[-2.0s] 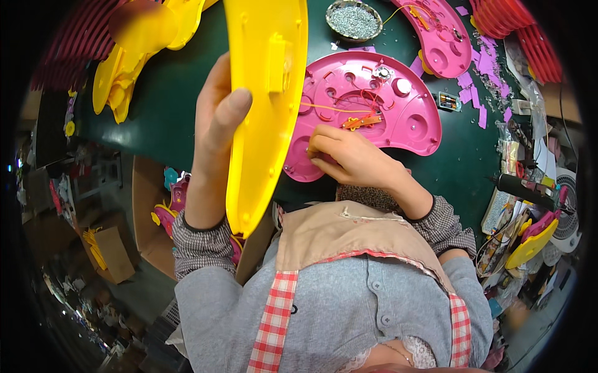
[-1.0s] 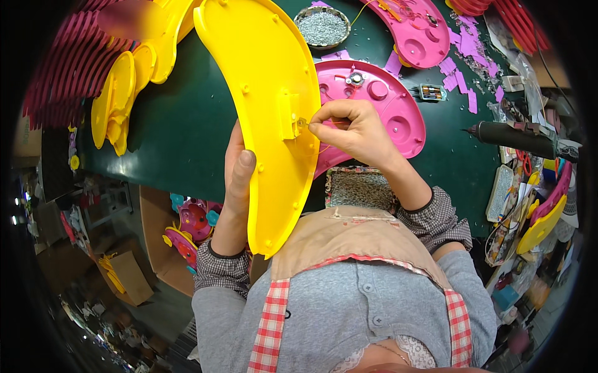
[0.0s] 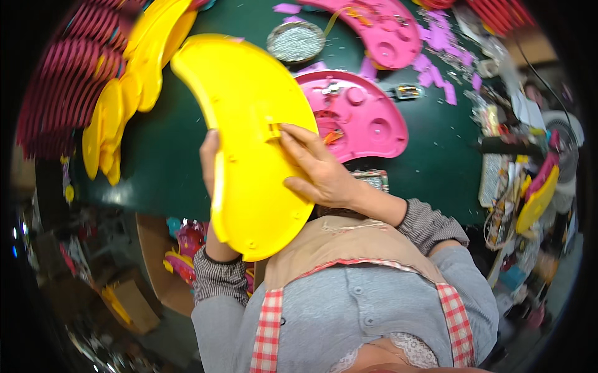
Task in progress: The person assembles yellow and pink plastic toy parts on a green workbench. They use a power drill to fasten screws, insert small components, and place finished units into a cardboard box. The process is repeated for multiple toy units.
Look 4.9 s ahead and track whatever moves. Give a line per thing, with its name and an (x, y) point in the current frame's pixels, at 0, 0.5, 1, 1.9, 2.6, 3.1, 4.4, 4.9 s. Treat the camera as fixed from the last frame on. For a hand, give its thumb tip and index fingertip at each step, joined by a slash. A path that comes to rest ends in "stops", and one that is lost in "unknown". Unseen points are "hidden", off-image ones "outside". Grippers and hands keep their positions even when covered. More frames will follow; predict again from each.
yellow crescent plastic cover: (257, 145) (270, 131) (268, 136) (263, 122) (290, 91) (295, 74) (293, 75) (312, 122)
pink toy shell with wiring: (377, 23) (371, 6) outside stops
small battery holder: (407, 91) (407, 91) (407, 91) hidden hidden (341, 54) hidden (421, 103)
left hand: (210, 137)/(247, 115) (223, 155)/(218, 137) (242, 153)/(254, 139) (318, 159)/(319, 141) (286, 119)/(291, 95) (298, 154)/(326, 157) (211, 95)/(199, 90) (254, 136)/(222, 119)
right hand: (290, 178)/(278, 139) (387, 67)/(380, 57) (403, 75)/(407, 75) (327, 112)/(324, 104) (393, 118)/(383, 103) (344, 65)/(337, 51) (387, 68)/(395, 60) (376, 116)/(383, 113)

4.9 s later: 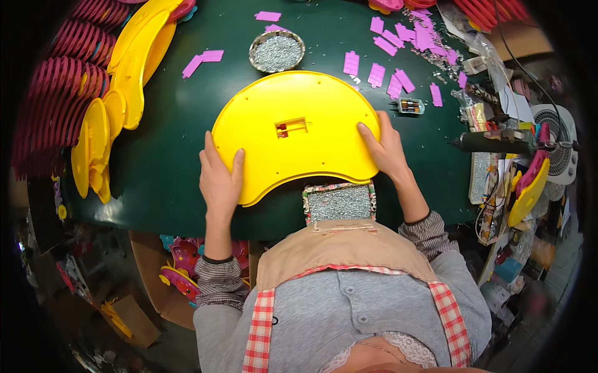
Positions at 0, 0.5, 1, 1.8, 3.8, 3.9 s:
yellow crescent plastic cover: (297, 131) (305, 116) (314, 123) stops
left hand: (240, 148)/(207, 131) (258, 97)/(238, 100) (286, 67)/(272, 83) (306, 63)/(292, 74) (399, 166)/(395, 150) (400, 166)/(396, 150)
right hand: (362, 123)/(370, 118) (382, 73)/(395, 70) (384, 73)/(385, 67) (390, 81)/(392, 75) (408, 120)/(430, 111) (408, 120)/(430, 110)

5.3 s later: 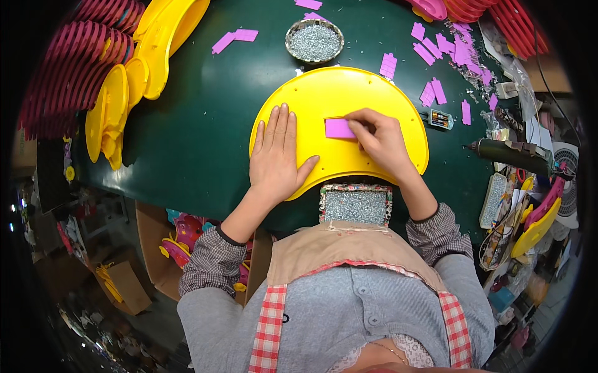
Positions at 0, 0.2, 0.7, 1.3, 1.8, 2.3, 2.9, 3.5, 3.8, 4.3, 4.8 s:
purple battery lid: (340, 129) (340, 127) (334, 120) (359, 129) stops
dark electric screwdriver: (514, 156) (514, 156) (514, 156) (514, 156) (513, 158) (494, 223) (471, 218) (457, 140) (478, 183) (467, 210) (471, 209)
left hand: (313, 155)/(291, 114) (325, 163)/(317, 119) (321, 161)/(318, 119) (329, 210)/(332, 198) (347, 214)/(348, 208) (364, 208)/(364, 200) (364, 189)/(366, 183) (364, 147)/(362, 141) (373, 162)/(372, 156) (374, 180)/(377, 175) (366, 188)/(369, 175)
right hand: (353, 124)/(350, 119) (349, 118)/(345, 113) (337, 138)/(346, 112) (386, 166)/(408, 139) (477, 155)/(494, 141) (446, 246)/(479, 196) (417, 199)/(459, 169) (397, 123)/(426, 99) (426, 163)/(464, 125) (410, 185)/(444, 161) (417, 197)/(451, 159)

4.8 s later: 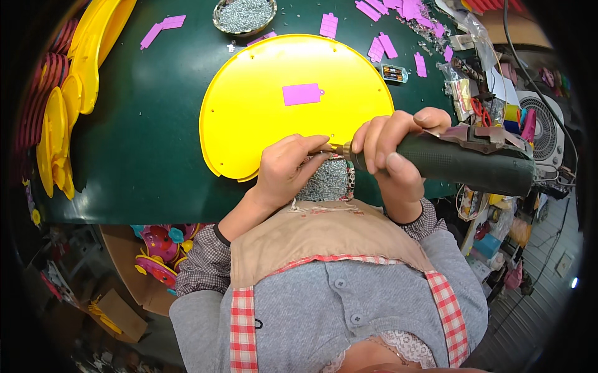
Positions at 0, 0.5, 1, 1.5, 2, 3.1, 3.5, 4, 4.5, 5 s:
dark electric screwdriver: (448, 160) (347, 163) (277, 124) (379, 152) (395, 110) (300, 43) (271, 68) (312, 39) (345, 5) (402, 31)
left hand: (323, 156)/(323, 141) (241, 179)/(231, 176) (233, 171)/(218, 159) (286, 162)/(275, 145) (315, 192)/(307, 190) (227, 153)/(221, 153) (224, 128)/(215, 128) (245, 119)/(232, 116) (258, 83)/(249, 79) (277, 88)/(273, 81)
right hand: (384, 155)/(417, 107) (258, 175)/(256, 131) (220, 168)/(198, 134) (287, 158)/(306, 104) (331, 128)/(342, 93) (213, 88)/(212, 32) (205, 108)/(198, 75) (240, 84)/(235, 6) (266, 23)/outside (316, 37)/outside

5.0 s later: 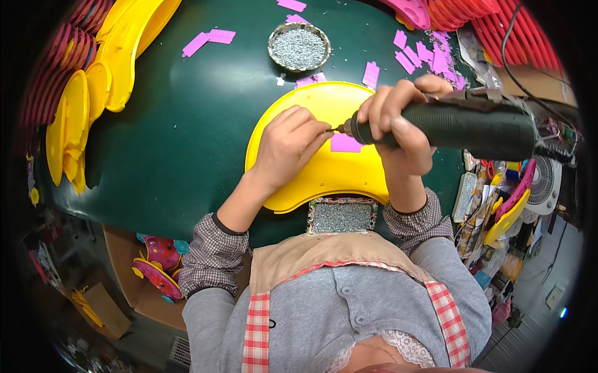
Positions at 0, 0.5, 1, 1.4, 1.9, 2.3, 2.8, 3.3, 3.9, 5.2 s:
dark electric screwdriver: (453, 126) (511, 230) (527, 239) (530, 265) (519, 182) (477, 112) (529, 197) (533, 208) (512, 166) (494, 251)
left hand: (324, 135)/(323, 128) (346, 161)/(347, 156) (355, 172)/(357, 165) (358, 178)/(360, 172) (338, 226)/(342, 217) (336, 222)/(338, 216) (385, 169)/(386, 163) (403, 169)/(401, 163) (393, 162)/(391, 156) (374, 212)/(382, 205)
right hand: (391, 119)/(423, 71) (419, 170)/(455, 137) (436, 187)/(465, 155) (443, 195)/(470, 163) (437, 123)/(465, 108) (405, 95)/(428, 81) (467, 190)/(494, 167) (473, 192)/(499, 175) (447, 152)/(470, 141) (447, 246)/(476, 225)

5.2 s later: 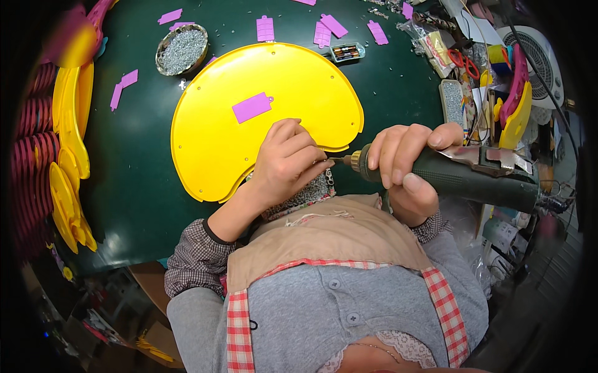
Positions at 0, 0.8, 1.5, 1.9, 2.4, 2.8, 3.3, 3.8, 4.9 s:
yellow crescent plastic cover: (262, 110) (262, 110) (125, 250) (172, 287) hidden hidden hidden hidden hidden
pink toy shell with wiring: outside outside outside outside outside outside outside (220, 114) (222, 104)
yellow crescent plastic cover: hidden hidden hidden hidden (67, 108) (56, 99) (54, 100) (113, 186) (118, 181)
purple battery lid: (251, 107) (251, 107) (131, 258) hidden hidden hidden hidden hidden hidden
dark electric screwdriver: (453, 175) (449, 145) (441, 193) (443, 140) outside stops
left hand: (323, 165)/(324, 154) (271, 87)/(248, 67) (91, 274)/(89, 260) (176, 304)/(167, 302) (94, 218)/(77, 224) (85, 146)/(74, 137) (73, 153)/(66, 148) (124, 235)/(115, 236) (123, 184)/(120, 185)
right hand: (401, 181)/(436, 136) (394, 138)/(425, 115) (495, 105)/(516, 115) (390, 25)/(407, 4) outside outside outside (298, 130)/(303, 123) (186, 134)/(186, 141)

